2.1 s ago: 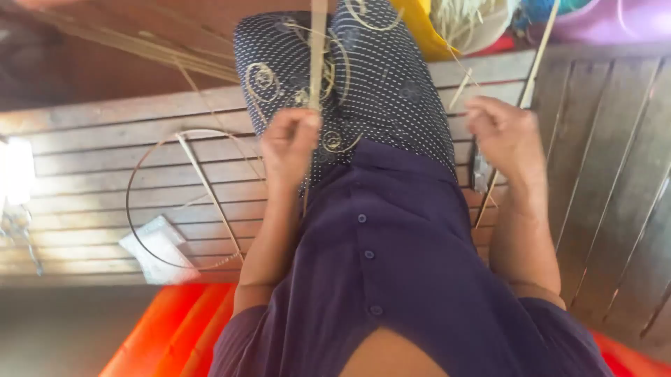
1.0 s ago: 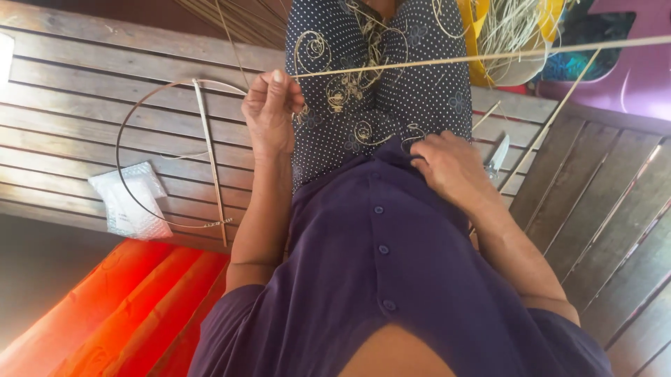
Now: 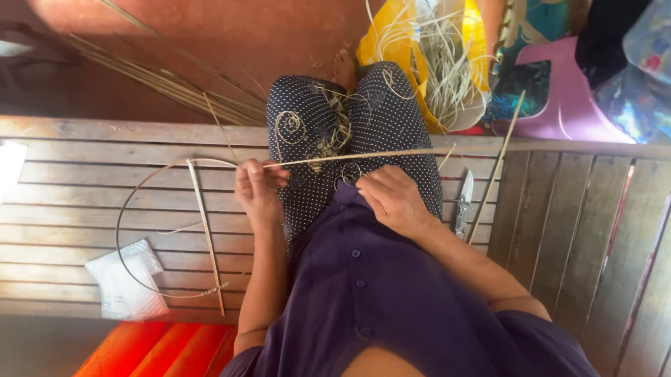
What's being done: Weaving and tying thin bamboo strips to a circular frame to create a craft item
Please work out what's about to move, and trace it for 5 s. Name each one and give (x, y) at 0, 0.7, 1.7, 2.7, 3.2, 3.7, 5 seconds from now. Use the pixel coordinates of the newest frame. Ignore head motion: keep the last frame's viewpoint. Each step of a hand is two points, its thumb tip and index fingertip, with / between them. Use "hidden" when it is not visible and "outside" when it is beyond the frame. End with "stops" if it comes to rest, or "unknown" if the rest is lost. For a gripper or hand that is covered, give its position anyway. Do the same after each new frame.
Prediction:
tan bamboo strip: (419, 152) (444, 211) (452, 216) (321, 163) (190, 180) hidden (372, 134)
left hand: (249, 165)/(259, 167) (329, 176)/(329, 178) (341, 157)/(346, 160) (188, 188)/(197, 192) unknown
right hand: (360, 187)/(355, 187) (356, 180)/(352, 180) (356, 165)/(352, 167) (361, 166)/(363, 171) (363, 164)/(363, 170) (371, 159)/(371, 164) (387, 126)/(377, 125)

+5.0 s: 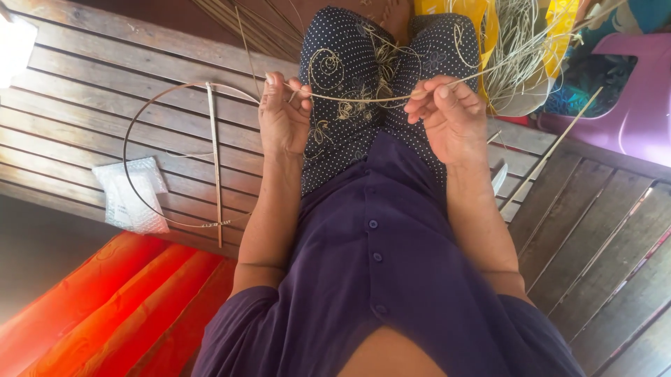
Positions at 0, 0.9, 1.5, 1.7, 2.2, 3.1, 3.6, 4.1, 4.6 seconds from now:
tan bamboo strip: (419, 96) (368, 146) (354, 187) (354, 187) (352, 184) (426, 71) (426, 71) (428, 72) (422, 74)
left hand: (268, 75)/(282, 82) (234, 67)/(246, 62) (371, 121)/(364, 122) (370, 127)/(362, 126) (367, 113)/(370, 137) (320, 84)/(321, 93) (313, 76)/(321, 84) (330, 78)/(335, 86) (315, 61)/(323, 70)
right hand: (440, 91)/(428, 87) (487, 70)/(494, 44) (392, 117)/(383, 99) (386, 126)/(377, 122) (396, 122)/(381, 123) (428, 90)/(407, 87) (427, 103)/(406, 122) (440, 81)/(423, 101) (427, 100)/(409, 125)

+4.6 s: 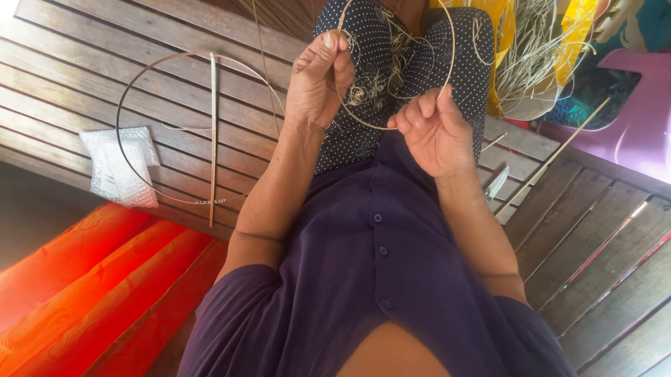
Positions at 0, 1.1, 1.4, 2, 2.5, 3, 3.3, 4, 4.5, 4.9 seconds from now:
tan bamboo strip: (453, 58) (411, 104) (323, 112) (265, 178) (263, 199) (283, 117) stops
bundle of pale thin strips: (533, 54) (533, 54) (533, 54) (533, 54) (533, 54) (573, 24) (567, 6) outside outside (610, 30)
left hand: (336, 37)/(344, 47) (258, 117)/(268, 108) (116, 192)/(125, 191) (202, 248)/(192, 241) (233, 231)/(233, 246) (377, 96)/(379, 91) (419, 54)/(424, 54) (441, 5)/outside (513, 15)/(523, 7) (515, 64)/(515, 49)
right hand: (448, 89)/(426, 114) (484, 48)/(460, 48) (424, 43)/(414, 44) (288, 63)/(276, 58) (564, 50)/(554, 48) outside outside outside (667, 41)/outside (501, 87)/(499, 89)

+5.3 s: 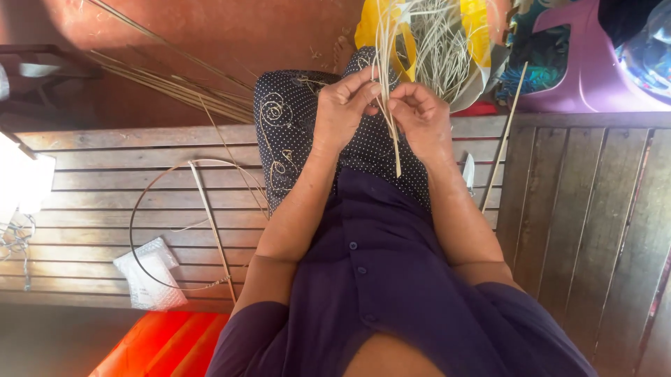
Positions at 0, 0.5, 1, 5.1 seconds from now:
bundle of pale thin strips: (387, 42) (383, 56) (366, 59) (427, 74)
left hand: (378, 86)/(378, 67) (378, 101)/(382, 89) (371, 106)/(374, 105) (124, 79)/(150, 81)
right hand: (388, 101)/(390, 100) (384, 101)/(387, 89) (376, 106)/(376, 100) (464, 185)/(481, 175)

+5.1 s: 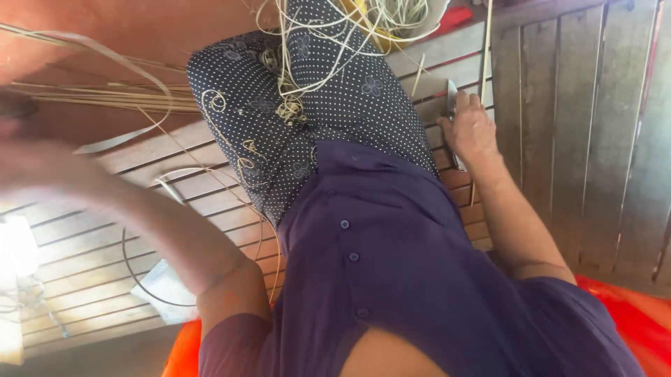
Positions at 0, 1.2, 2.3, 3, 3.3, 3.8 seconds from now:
single pale thin strip: (136, 68) (241, 61) (260, 122) (268, 111) (266, 130) (241, 139)
knife with dark handle: (454, 120) (256, 121) (305, 124) (284, 152) (292, 138) (283, 138)
left hand: outside/(32, 120) (248, 136)/(249, 136) (184, 195)/(189, 197) (252, 155)/(250, 156) (220, 176)/(218, 178) (160, 198)/(147, 195)
right hand: (443, 116)/(459, 100) (252, 129)/(249, 122) (269, 99)/(267, 99) (254, 145)/(245, 129) (260, 128)/(250, 114) (252, 123)/(243, 114)

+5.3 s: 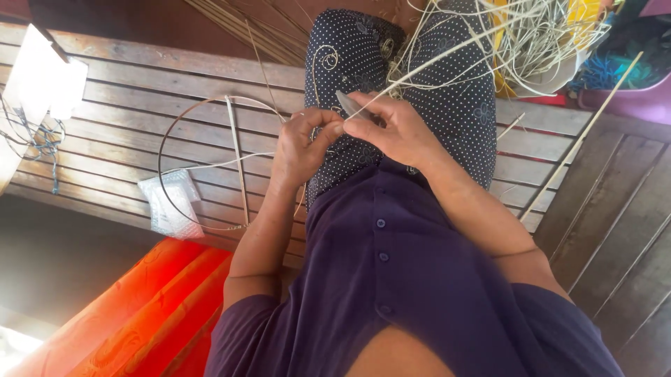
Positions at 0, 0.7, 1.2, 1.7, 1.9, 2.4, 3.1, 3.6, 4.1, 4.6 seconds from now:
single pale thin strip: (372, 101) (341, 116) (328, 116) (345, 131) (339, 125) (330, 103) (336, 72) (365, 67) (362, 87) (331, 64)
knife with dark handle: (359, 115) (393, 127) (366, 97) (370, 137) (391, 134) (429, 121) (573, 86) (392, 118) (389, 119) (451, 108)
left hand: (346, 124)/(343, 124) (300, 130)/(299, 132) (276, 124)/(265, 107) (339, 134)/(336, 133) (307, 133)/(306, 135) (236, 120)/(239, 125) (108, 102)/(121, 103) (351, 68)/(346, 66) (347, 84)/(355, 85) (209, 76)/(212, 84)
right hand: (345, 124)/(341, 96) (373, 98)/(366, 87) (358, 101)/(354, 85) (353, 125)/(350, 107) (371, 110)/(367, 94) (418, 85)/(414, 59) (633, 23)/(613, 6) (372, 84)/(364, 74) (373, 81)/(366, 73) (460, 47)/(445, 47)

